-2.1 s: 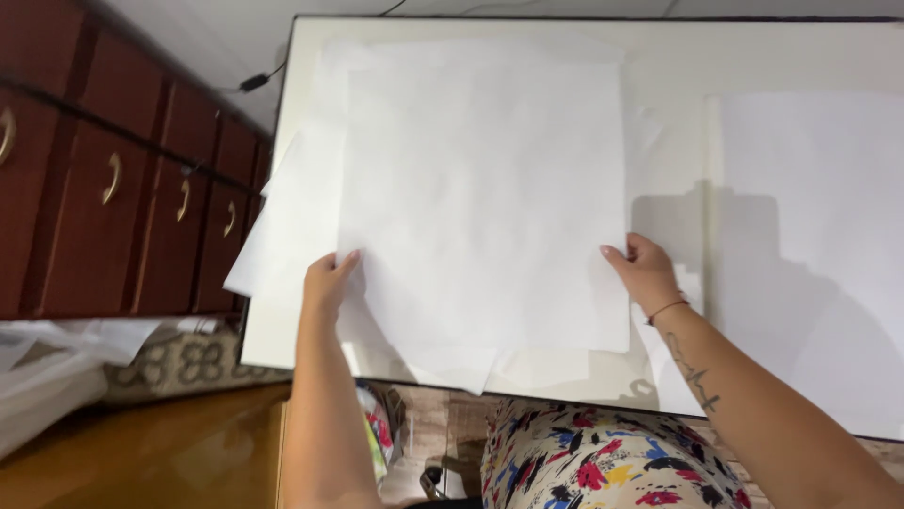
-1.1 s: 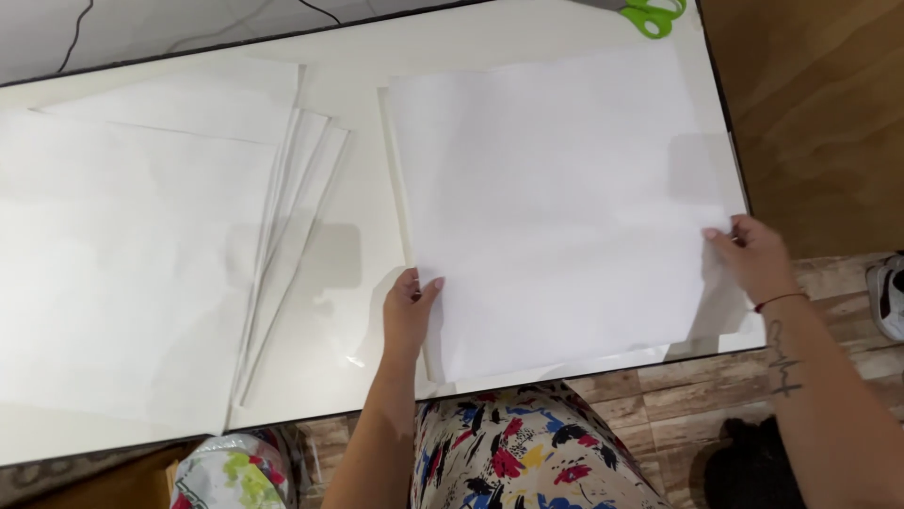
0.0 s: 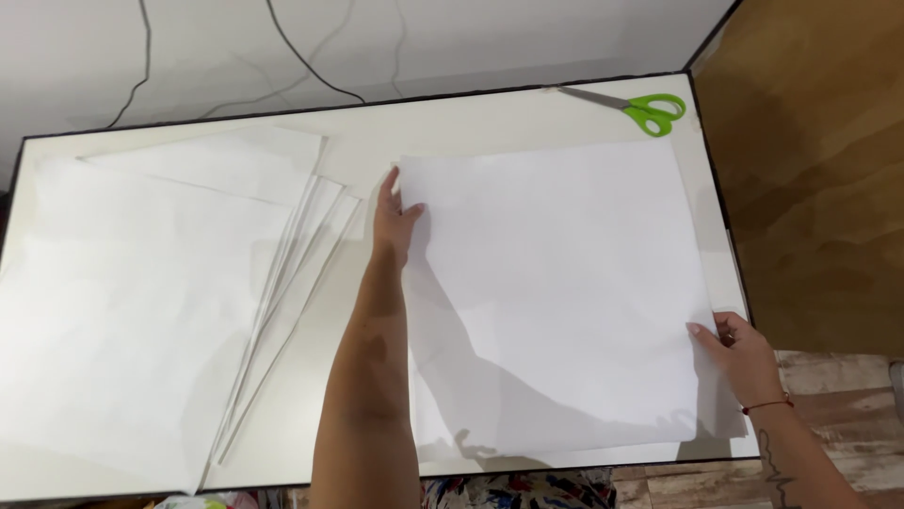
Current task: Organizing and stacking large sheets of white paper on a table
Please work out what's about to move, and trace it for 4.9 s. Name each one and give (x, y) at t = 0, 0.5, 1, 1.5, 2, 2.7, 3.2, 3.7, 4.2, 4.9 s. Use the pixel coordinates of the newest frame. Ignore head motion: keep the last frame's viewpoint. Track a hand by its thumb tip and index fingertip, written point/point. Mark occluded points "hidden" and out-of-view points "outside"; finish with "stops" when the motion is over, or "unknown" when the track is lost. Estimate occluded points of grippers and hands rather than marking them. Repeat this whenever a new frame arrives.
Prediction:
large white paper sheet: (127, 314) (127, 314) (127, 314) (127, 314) (127, 314) (127, 314) (126, 315) (160, 309) (186, 310) (251, 320)
left hand: (419, 208)/(394, 170) (443, 217)/(418, 181) (461, 245)/(435, 210) (511, 369)/(492, 323) (417, 367)/(393, 330) (238, 409)/(232, 380) (165, 395)/(163, 403) (160, 388)/(157, 378) (14, 352)/(12, 338) (109, 333)/(101, 341)
right hand: (694, 326)/(699, 338) (696, 326)/(706, 316) (694, 333)/(719, 317) (579, 374)/(588, 327) (588, 366)/(601, 323) (278, 303)/(285, 285) (265, 287)/(271, 289) (255, 304)/(270, 306) (265, 306)/(280, 304) (348, 305)/(361, 328)

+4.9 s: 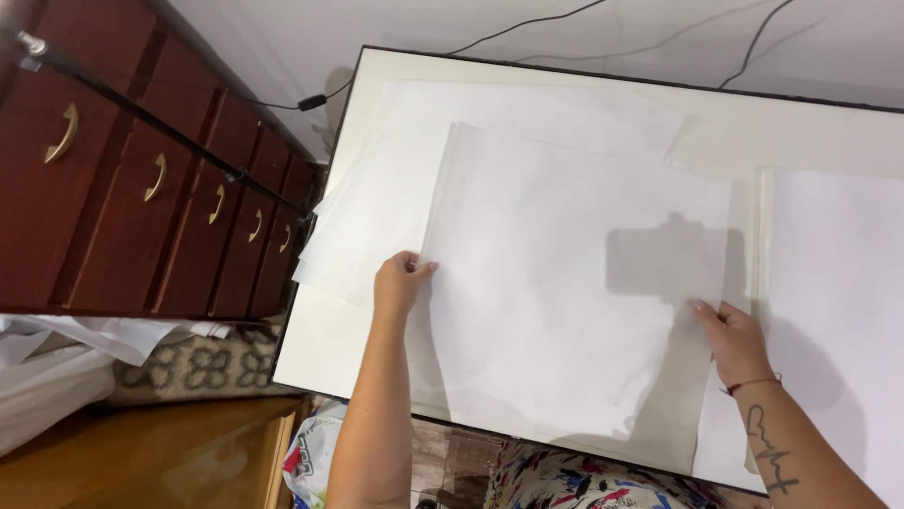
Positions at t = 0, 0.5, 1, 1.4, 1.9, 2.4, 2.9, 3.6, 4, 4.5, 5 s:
large white paper sheet: (572, 290) (566, 292) (558, 286) (549, 274) (628, 276) outside outside (872, 327) (885, 331) stops
left hand: (433, 266)/(422, 271) (431, 277)/(424, 274) (437, 280)/(421, 278) (430, 289)/(422, 282) (529, 283)/(511, 262) (819, 325)/(795, 291) (797, 347)/(756, 311) (767, 350)/(730, 308) (770, 371)/(789, 336) (611, 341)/(608, 311) (549, 359)/(551, 322)
right hand: (696, 303)/(725, 332) (688, 303)/(711, 297) (693, 317)/(708, 312) (685, 325)/(694, 315) (814, 273)/(823, 250) outside outside outside outside (836, 349)/(829, 333) (589, 358)/(582, 344)

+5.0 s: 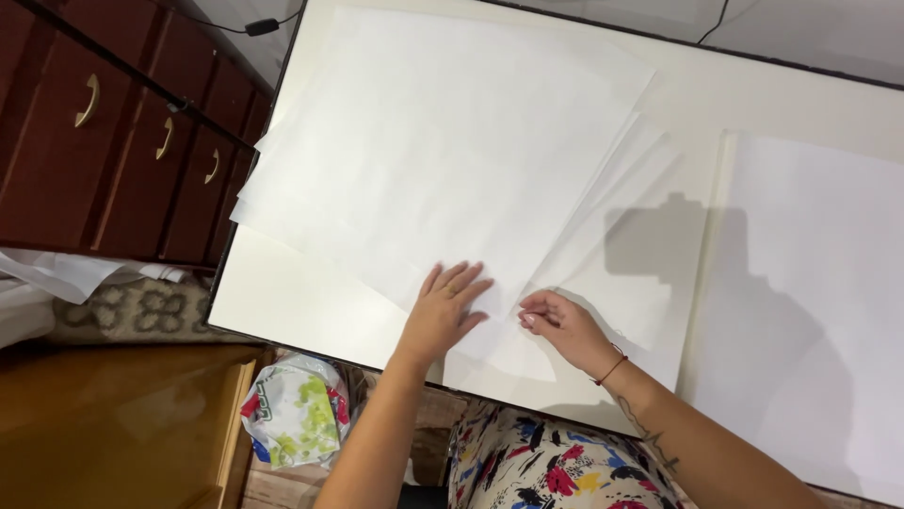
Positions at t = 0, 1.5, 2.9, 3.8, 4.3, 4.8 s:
large white paper sheet: (431, 170) (440, 165) (529, 255) (519, 273) stops
left hand: (488, 318)/(494, 281) (452, 317)/(462, 315) (318, 255)/(366, 253) (389, 290)/(386, 275) (378, 292)/(380, 284) (405, 283)/(396, 277)
right hand: (527, 318)/(522, 304) (527, 288)/(518, 305) (654, 366)/(648, 339) (634, 350)/(639, 353) (640, 342)/(655, 361) (637, 312)/(647, 309)

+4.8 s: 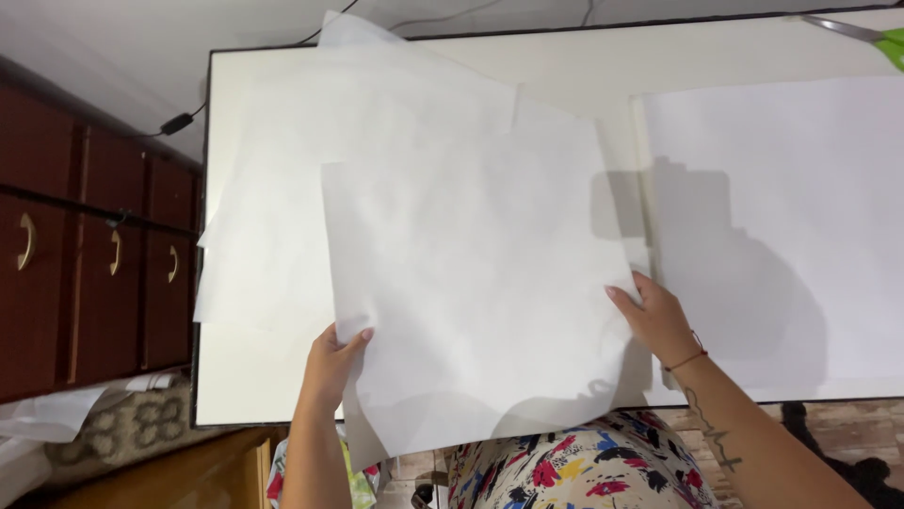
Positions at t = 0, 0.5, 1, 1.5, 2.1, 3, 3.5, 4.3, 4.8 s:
large white paper sheet: (483, 283) (663, 261) (758, 249) (746, 238) (746, 239) (758, 231) (759, 240) stops
large white paper sheet: (290, 198) (290, 198) (290, 198) (290, 198) (290, 198) (290, 198) (290, 198) (408, 245) (420, 257)
left hand: (377, 329)/(368, 326) (530, 281)/(510, 249) (702, 282)/(669, 256) (708, 248)/(685, 228) (673, 251)/(637, 222) (685, 351)/(653, 308) (721, 356)/(701, 315) (491, 362)/(473, 333) (282, 323)/(253, 311)
right hand: (603, 289)/(614, 283) outside outside outside outside outside outside (525, 257)/(548, 225) (523, 262)/(542, 241)

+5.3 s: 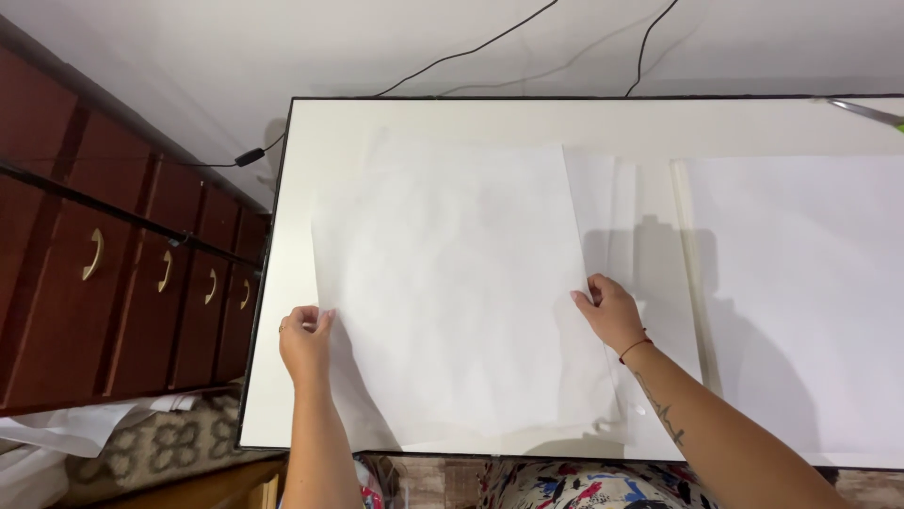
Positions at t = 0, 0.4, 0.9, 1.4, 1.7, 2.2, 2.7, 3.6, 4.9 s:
large white paper sheet: (452, 290) (472, 285) (477, 275) (484, 275) (480, 279) (478, 280) (489, 266) outside outside
left hand: (336, 315)/(323, 316) (340, 277)/(327, 279) (347, 256)/(339, 252) (359, 250)/(354, 250) (355, 256)/(350, 259) (355, 260)/(336, 260) (357, 265)/(349, 257) (748, 317)/(726, 314) (739, 363)/(699, 332)
right hand: (575, 299)/(584, 299) (590, 303)/(606, 310) (594, 300)/(601, 300) (602, 301)/(610, 296) (598, 309)/(614, 298) (592, 310)/(599, 311) (615, 266)/(615, 253) outside outside

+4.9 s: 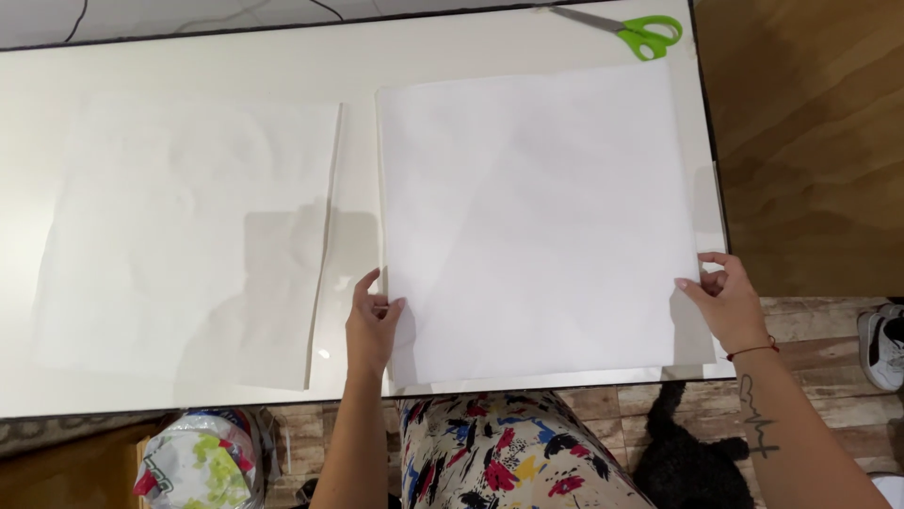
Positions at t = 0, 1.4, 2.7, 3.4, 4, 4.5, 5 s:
large white paper sheet: (537, 229) (478, 231) hidden hidden hidden hidden hidden
large white paper sheet: (191, 240) (174, 256) (415, 231) (551, 227) (545, 215) stops
left hand: (400, 300)/(375, 272) (86, 286)/(55, 278) (252, 143)/(248, 75) (415, 192)/(417, 158) (394, 158)/(394, 134) (400, 143)/(404, 131) (402, 129)/(391, 106)
right hand: (680, 280)/(700, 262) (336, 281)/(343, 253) (694, 230)/(714, 201) (684, 167)/(691, 173) (678, 170)/(689, 156) (664, 172)/(684, 153) (662, 167)/(689, 144)

